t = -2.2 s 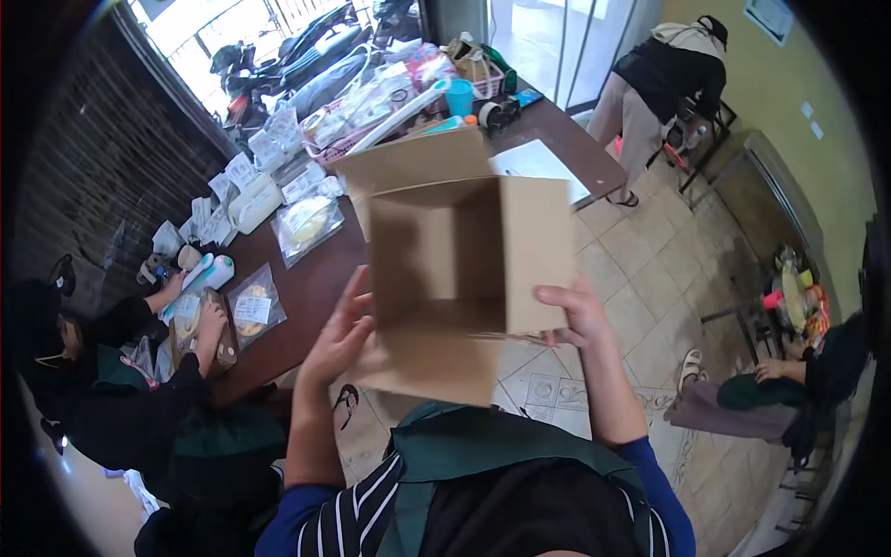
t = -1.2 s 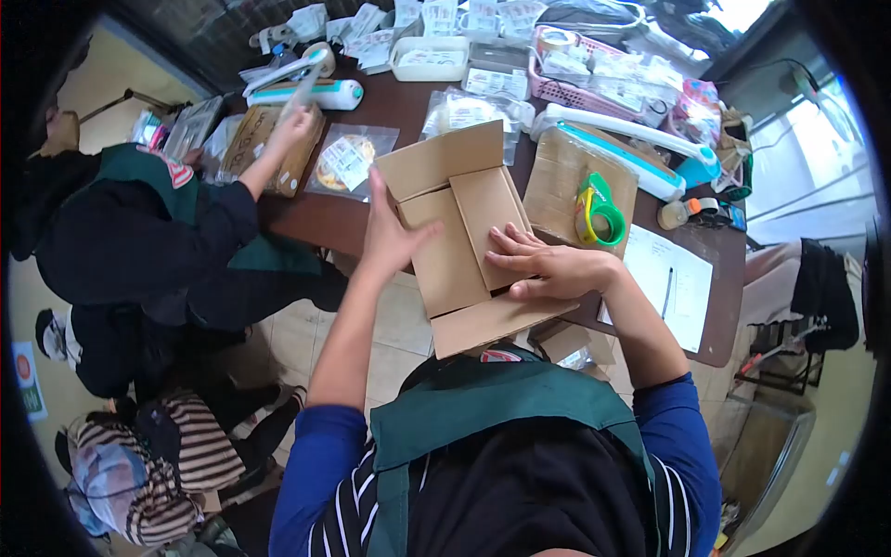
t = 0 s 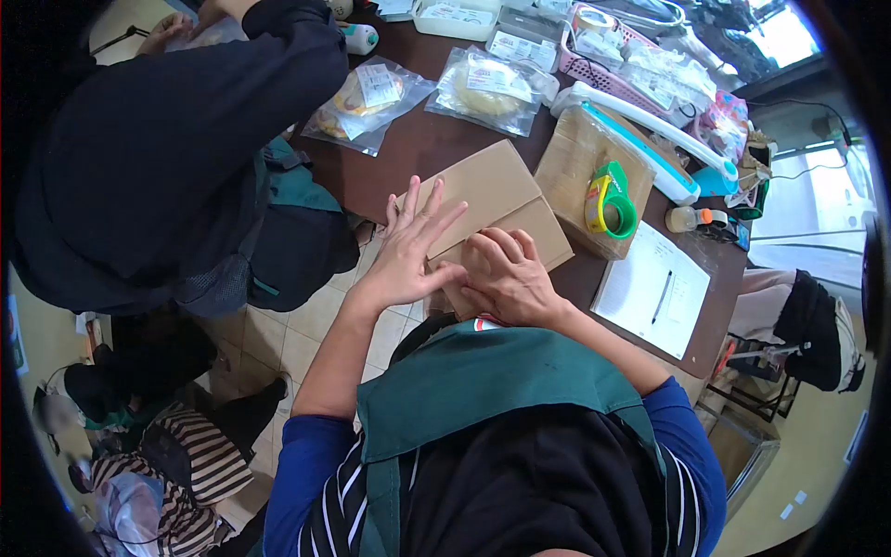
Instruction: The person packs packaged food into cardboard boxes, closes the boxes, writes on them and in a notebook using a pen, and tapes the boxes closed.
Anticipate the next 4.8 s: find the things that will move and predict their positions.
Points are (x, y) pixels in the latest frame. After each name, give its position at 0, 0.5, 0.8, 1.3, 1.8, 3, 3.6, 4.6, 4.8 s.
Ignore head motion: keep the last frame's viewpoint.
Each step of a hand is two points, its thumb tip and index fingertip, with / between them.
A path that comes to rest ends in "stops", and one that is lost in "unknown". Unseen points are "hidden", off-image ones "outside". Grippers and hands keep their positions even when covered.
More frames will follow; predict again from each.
small plain brown cardboard box: (487, 223) (491, 229) (497, 232) (500, 231) (479, 232) (439, 251) (439, 250) (445, 246) (447, 245)
black ballpoint pen: (663, 297) (663, 297) (663, 297) (694, 252) (529, 201) (454, 199) (462, 197) (478, 213) (491, 211)
left hand: (467, 277)/(462, 206) (465, 283)/(465, 243) (461, 280)/(464, 241) (455, 275)/(460, 245) (455, 278)/(450, 242) (452, 286)/(430, 251) (450, 284)/(430, 246) stops
right hand: (471, 289)/(457, 267) (570, 257)/(566, 247) (675, 276)/(676, 276) (674, 258)/(677, 261) (486, 171)/(481, 180) (417, 187)/(437, 205) (425, 184)/(443, 202) (445, 193)/(458, 217) (454, 194)/(465, 216)

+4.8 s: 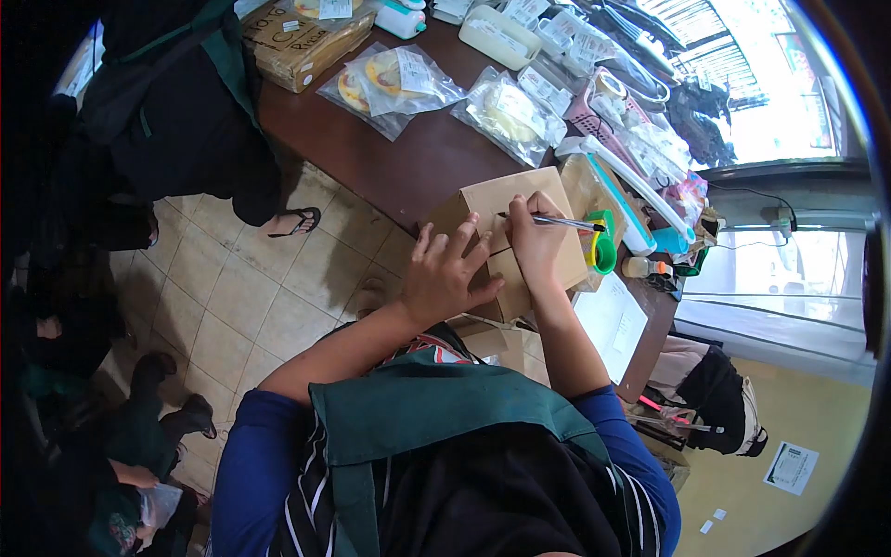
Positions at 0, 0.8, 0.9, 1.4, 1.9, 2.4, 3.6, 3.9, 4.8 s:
black ballpoint pen: (553, 220) (551, 220) (552, 220) (556, 220) (559, 220) (559, 219) (563, 218) (564, 218) (574, 219)
right hand: (513, 197)/(519, 219) (517, 194)/(524, 221) (518, 194)/(524, 220) (522, 196)/(531, 221) (524, 195)/(530, 219) (527, 195)/(532, 219) (530, 191)/(536, 216) (534, 192)/(539, 218) (542, 195)/(546, 217)

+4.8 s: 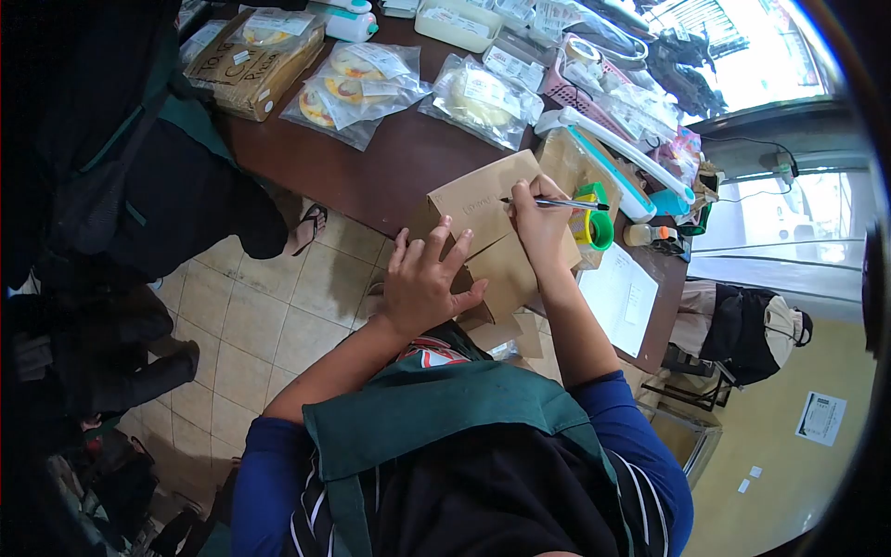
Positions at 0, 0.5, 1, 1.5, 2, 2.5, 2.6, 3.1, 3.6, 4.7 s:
right hand: (517, 183)/(525, 206) (512, 184)/(522, 206) (510, 179)/(519, 203) (516, 181)/(525, 204) (519, 184)/(528, 207) (518, 179)/(526, 204) (520, 178)/(527, 201) (523, 177)/(531, 201) (528, 172)/(533, 196) (533, 174)/(541, 198)

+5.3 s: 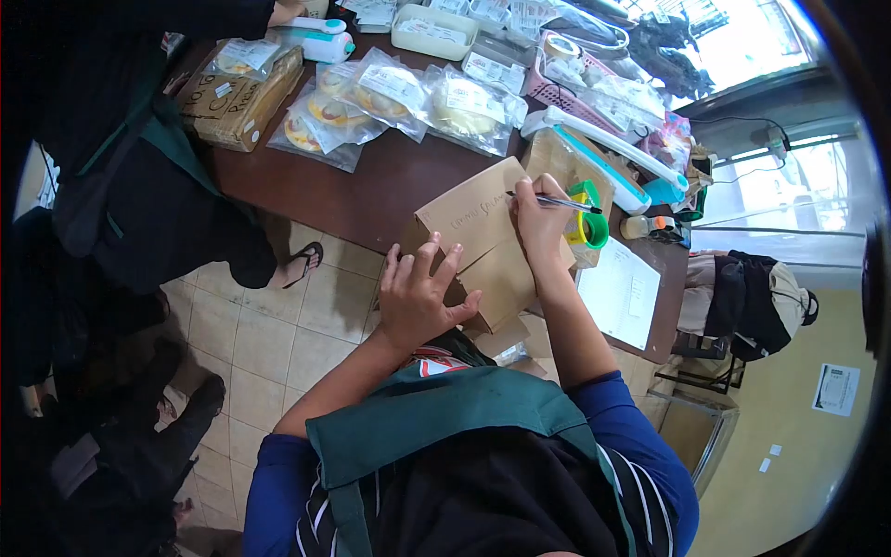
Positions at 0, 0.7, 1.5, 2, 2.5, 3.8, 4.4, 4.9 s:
black ballpoint pen: (554, 201) (556, 199) (553, 212) (542, 226) (568, 209) (515, 219) stops
right hand: (525, 179)/(534, 205) (527, 178)/(535, 201) (519, 191)/(528, 216) (503, 206)/(515, 226) (535, 187)/(544, 209) (469, 205)/(485, 229) stops

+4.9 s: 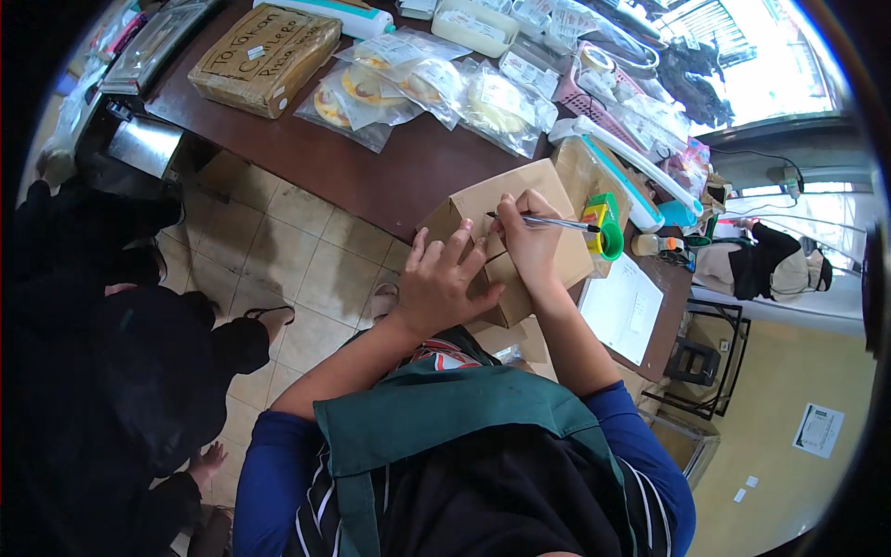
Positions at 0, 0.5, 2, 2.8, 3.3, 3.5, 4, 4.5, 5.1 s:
black ballpoint pen: (544, 221) (547, 222) (552, 218) (558, 218) (561, 217) (561, 217) (567, 210) stops
right hand: (502, 197)/(515, 223) (508, 196)/(519, 222) (517, 194)/(527, 220) (525, 195)/(535, 220) (527, 191)/(535, 219) (529, 190)/(538, 218) (534, 184)/(541, 211) (540, 187)/(548, 213) (542, 187)/(547, 210)

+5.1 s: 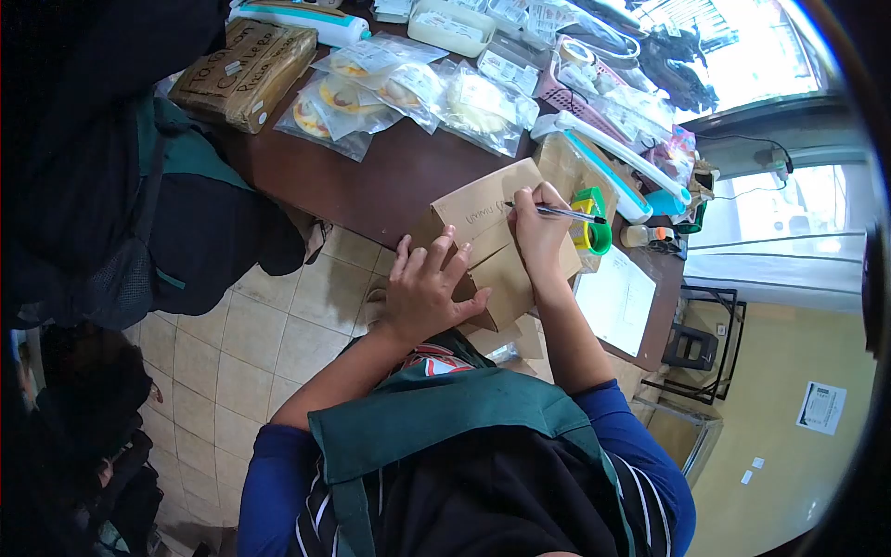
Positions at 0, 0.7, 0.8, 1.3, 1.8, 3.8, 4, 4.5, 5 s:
right hand: (524, 187)/(530, 210) (529, 189)/(535, 211) (534, 187)/(540, 210) (529, 184)/(537, 209) (530, 185)/(539, 211) (539, 182)/(545, 204) stops

